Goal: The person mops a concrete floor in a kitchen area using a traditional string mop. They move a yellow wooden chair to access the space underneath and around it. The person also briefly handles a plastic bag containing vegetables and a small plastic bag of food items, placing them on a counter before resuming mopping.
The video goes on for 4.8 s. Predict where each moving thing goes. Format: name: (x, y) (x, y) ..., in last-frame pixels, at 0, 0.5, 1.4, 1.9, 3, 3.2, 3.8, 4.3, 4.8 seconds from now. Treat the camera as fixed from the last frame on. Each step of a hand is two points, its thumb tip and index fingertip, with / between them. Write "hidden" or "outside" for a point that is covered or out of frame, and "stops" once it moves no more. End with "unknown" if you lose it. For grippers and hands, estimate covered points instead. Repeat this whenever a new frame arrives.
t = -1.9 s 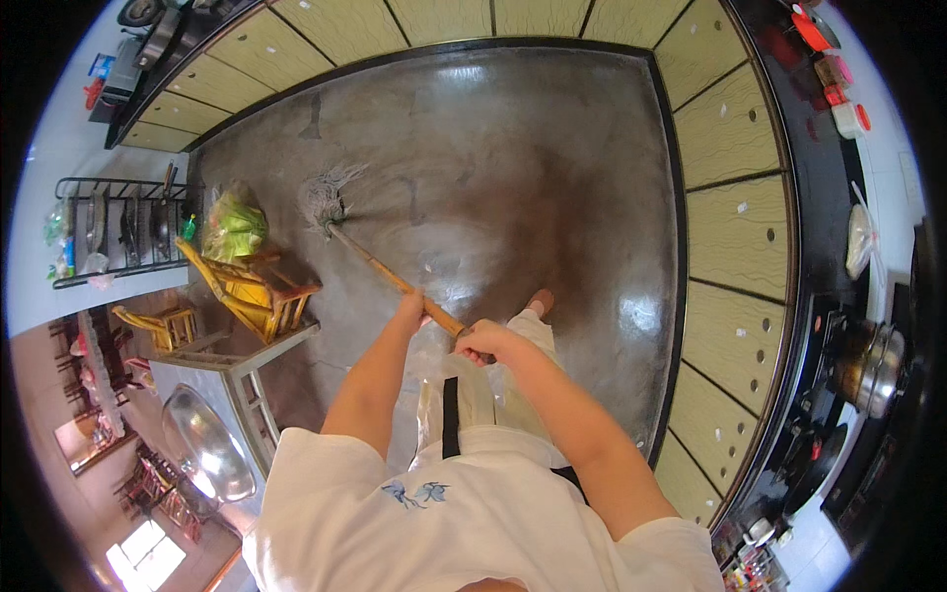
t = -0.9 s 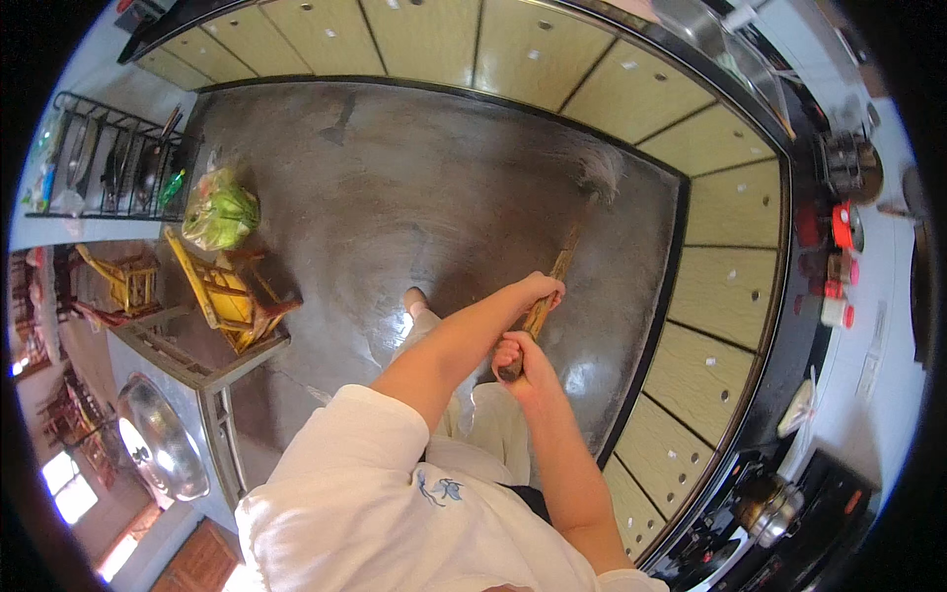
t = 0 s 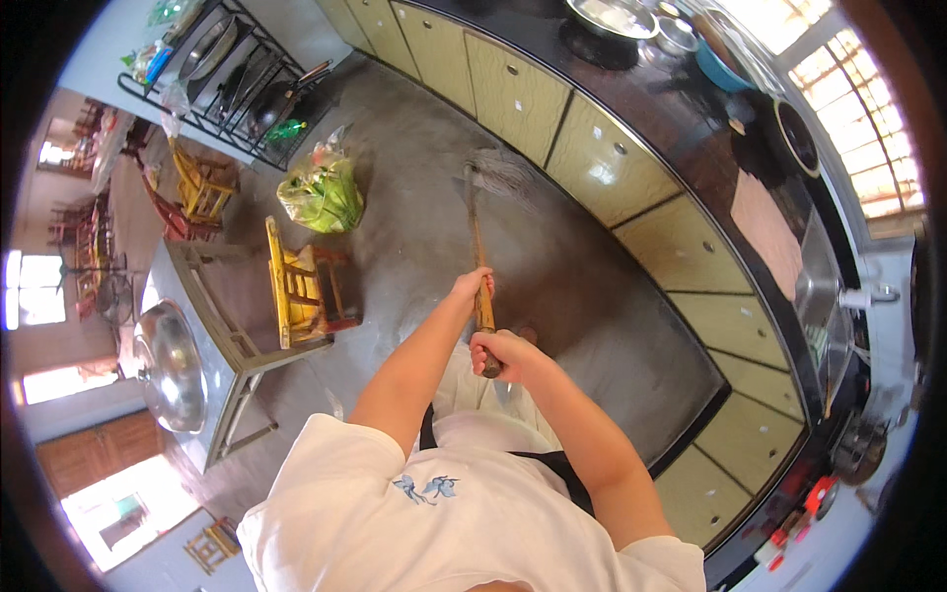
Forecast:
string mop with wooden handle: (479, 249) (424, 142) (367, 106) (365, 107) (352, 439) (365, 475) (358, 388) (326, 390) (302, 386)
left hand: (490, 267)/(487, 276) (464, 174)/(465, 181) (397, 127)/(388, 139) (395, 140)/(382, 134) (387, 411)/(380, 414) (395, 450)/(386, 450) (395, 346)/(384, 346) (332, 380)/(326, 384) (308, 381)/(309, 387)
right hand: (471, 343)/(480, 345) (465, 209)/(470, 206) (396, 151)/(401, 150) (364, 132)/(372, 130) (341, 493)/(345, 491) (349, 502)/(355, 495) (319, 281)/(329, 297) (302, 278)/(308, 283) (293, 278)/(302, 273)

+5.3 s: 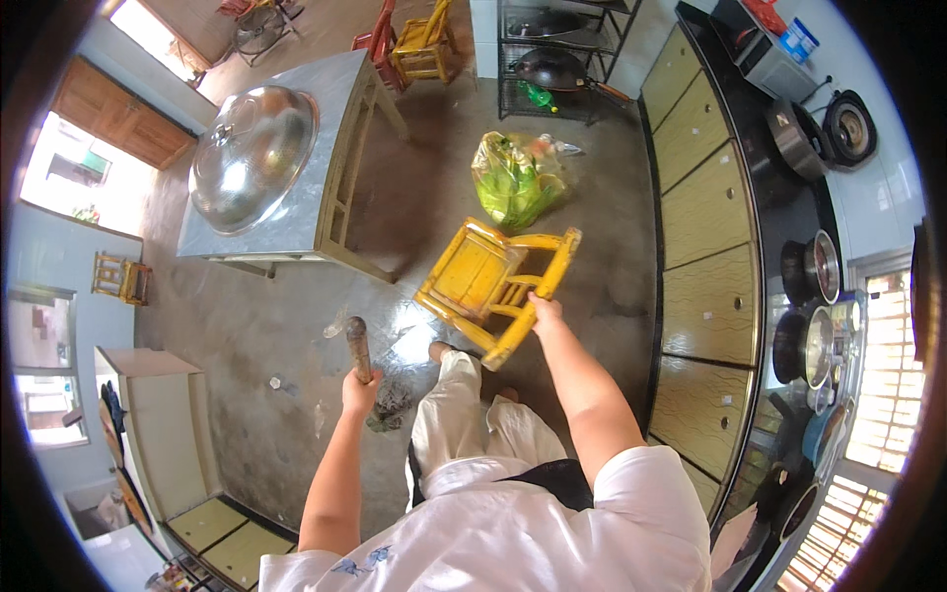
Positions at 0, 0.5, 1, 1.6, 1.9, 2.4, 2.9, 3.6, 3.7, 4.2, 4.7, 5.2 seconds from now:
string mop with wooden handle: (363, 370) (413, 376) (401, 359) (359, 279) (399, 181) (395, 65) (397, 60) (490, 106) (493, 133) (457, 300) (422, 214) (287, 250)
small yellow wooden chair: (488, 284) (592, 369) (603, 322) stops
left hand: (379, 373)/(371, 378) (421, 386)/(410, 378) (427, 370)/(416, 360) (395, 283)/(403, 282) (430, 195)/(438, 193) (424, 101)/(429, 103) (430, 90)/(439, 92) (502, 108)/(510, 109) (505, 127)/(514, 128) (463, 311)/(474, 308) (428, 235)/(435, 235) (320, 275)/(327, 273)
right hand: (529, 292)/(534, 293) (652, 416)/(652, 416) (444, 324)/(440, 293) (391, 176)/(390, 184) (443, 81)/(442, 86) (444, 16)/(444, 16) (461, 47)/(458, 43) (539, 18)/(536, 21) (539, 32)/(537, 37) (486, 220)/(485, 223) (428, 119)/(428, 124) (290, 171)/(288, 174)

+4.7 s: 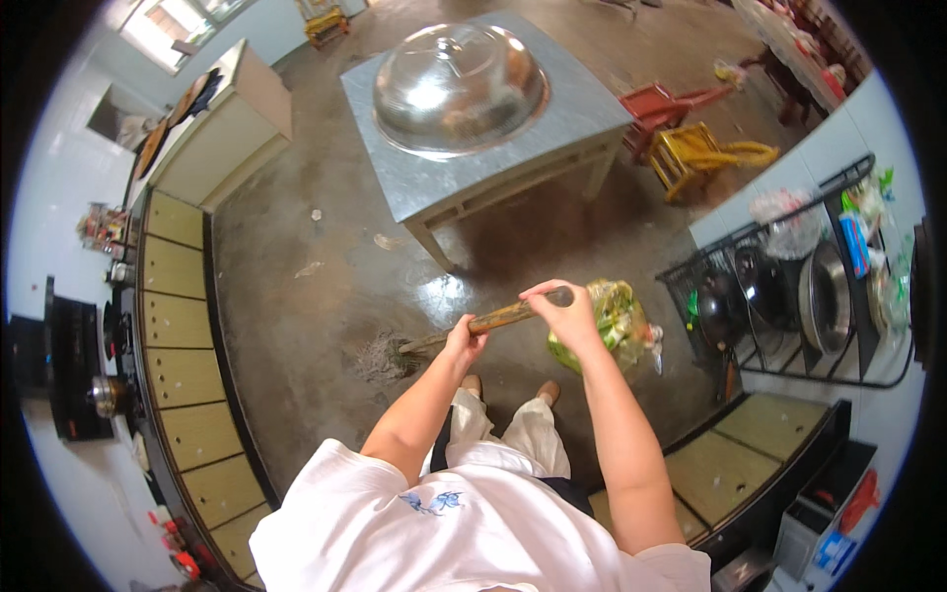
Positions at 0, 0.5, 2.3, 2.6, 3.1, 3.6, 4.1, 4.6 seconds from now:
string mop with wooden handle: (447, 336) (359, 239) (397, 141) stops
yellow plastic bag of green vegetables: (607, 326) (607, 326) (607, 326) (607, 326) (607, 326) (618, 324) (620, 309) (645, 266)
left hand: (472, 314)/(475, 320) (386, 241)/(392, 246) (390, 198)/(395, 202) (519, 257)/(519, 251) (608, 326)/(629, 322) (606, 316)/(604, 313) (614, 283)/(607, 282) (625, 240)/(621, 245)
right hand: (533, 295)/(529, 296) (412, 190)/(411, 188) (563, 377)/(564, 375) (580, 399)/(579, 398) (599, 371)/(597, 377) (596, 370)/(592, 369) (598, 359)/(594, 360) (658, 318)/(652, 320)

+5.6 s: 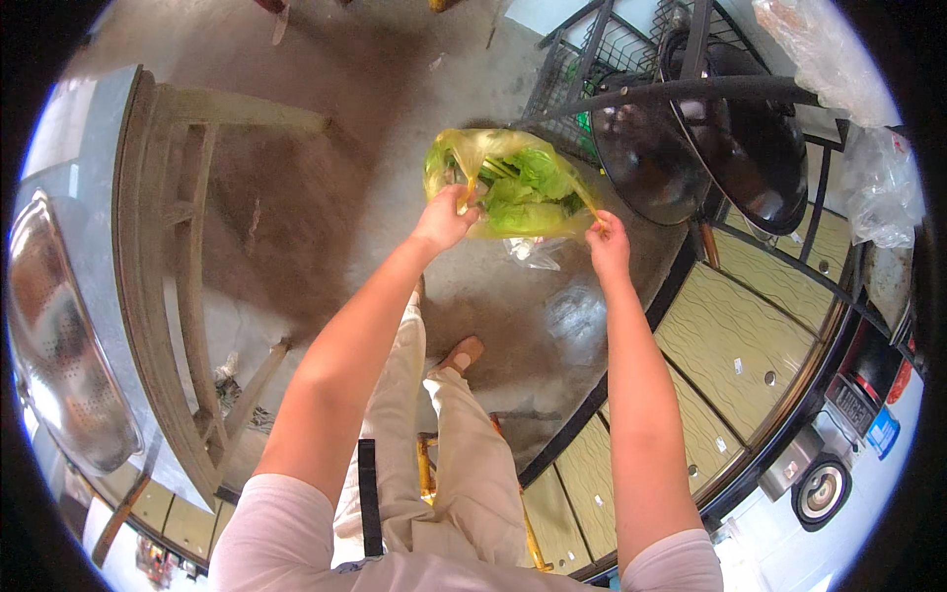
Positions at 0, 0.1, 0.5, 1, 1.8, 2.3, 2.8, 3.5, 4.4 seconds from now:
yellow plastic bag of green vegetables: (511, 185) (507, 184) (518, 189) (516, 192) (519, 197) (519, 196) (517, 207) (575, 245) (581, 227)
small clear bag of garlic with red label: (533, 250) (533, 250) (533, 250) (545, 238) (623, 229) (636, 246) stops
left hand: (474, 209)/(466, 194) (470, 209)/(461, 198) (463, 188)/(455, 192) (442, 196)/(437, 203) (469, 224)/(459, 218) (466, 213)/(454, 205) (492, 190)/(481, 180) (568, 216)/(568, 199) (564, 187)/(559, 161)
right hand: (587, 232)/(595, 215) (584, 241)/(593, 220) (582, 262)/(607, 240) (544, 249)/(564, 240) (637, 211)/(633, 207) (564, 192)/(600, 180) (556, 228)/(570, 212) (687, 251)/(697, 252) (623, 248)/(639, 228)

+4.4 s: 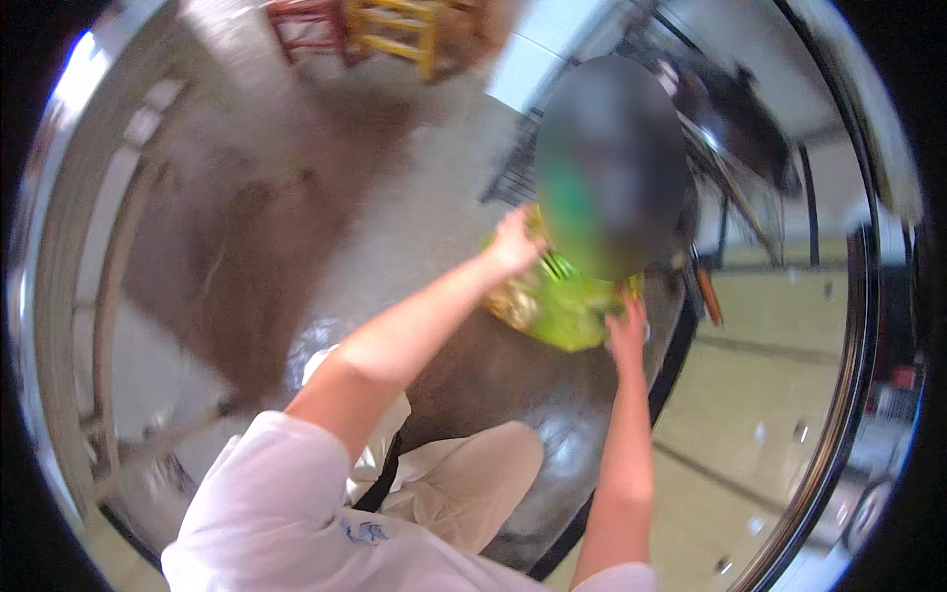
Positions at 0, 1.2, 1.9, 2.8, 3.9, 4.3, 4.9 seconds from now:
yellow plastic bag of green vegetables: (559, 296) (553, 291) (553, 291) (546, 284) (544, 280) (545, 280) (559, 295)
clear plastic bag of brown mushrooms: hidden hidden hidden hidden (513, 305) (526, 308) (540, 430)

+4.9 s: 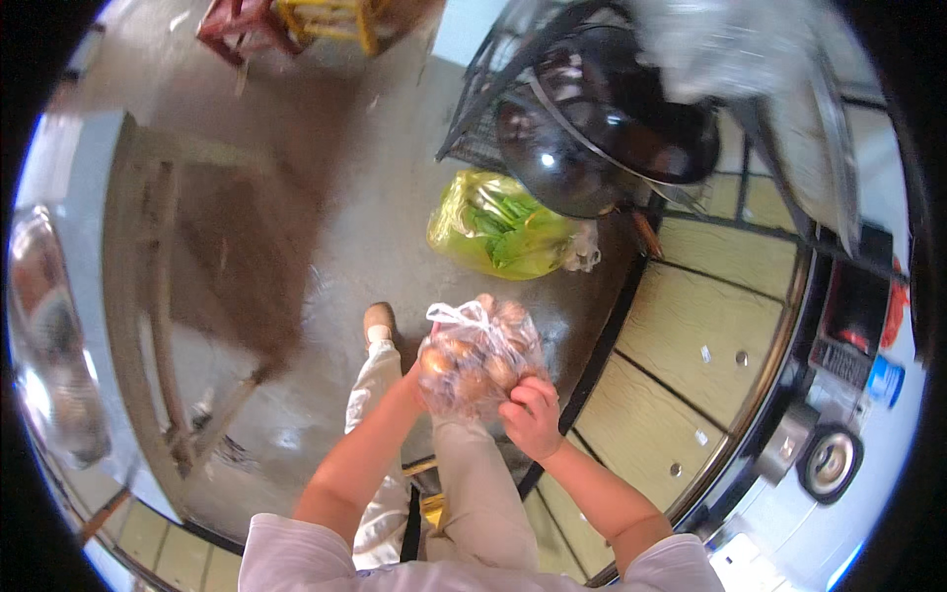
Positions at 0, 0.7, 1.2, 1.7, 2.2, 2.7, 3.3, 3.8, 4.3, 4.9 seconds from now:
clear plastic bag of brown mushrooms: (476, 360) (710, 536) (687, 556) (690, 540) (694, 545) (693, 542) (694, 542) (711, 541) (733, 515) (730, 499)
left hand: (477, 366)/(493, 350) (669, 555)/(707, 494) (698, 545)/(710, 530) (690, 536)/(694, 535) (692, 547)/(694, 544) (704, 539)/(699, 534) (698, 538)/(704, 531) (733, 528)/(736, 528) (755, 509)/(753, 510) (752, 492)/(749, 489)
right hand: (508, 405)/(509, 406) (701, 568)/(712, 559) (690, 566)/(687, 563) (691, 543)/(687, 541) (687, 559)/(687, 558) (697, 549)/(696, 547) (691, 551)/(699, 545) (697, 550)/(697, 549) (715, 527)/(713, 527) (715, 506)/(712, 504)

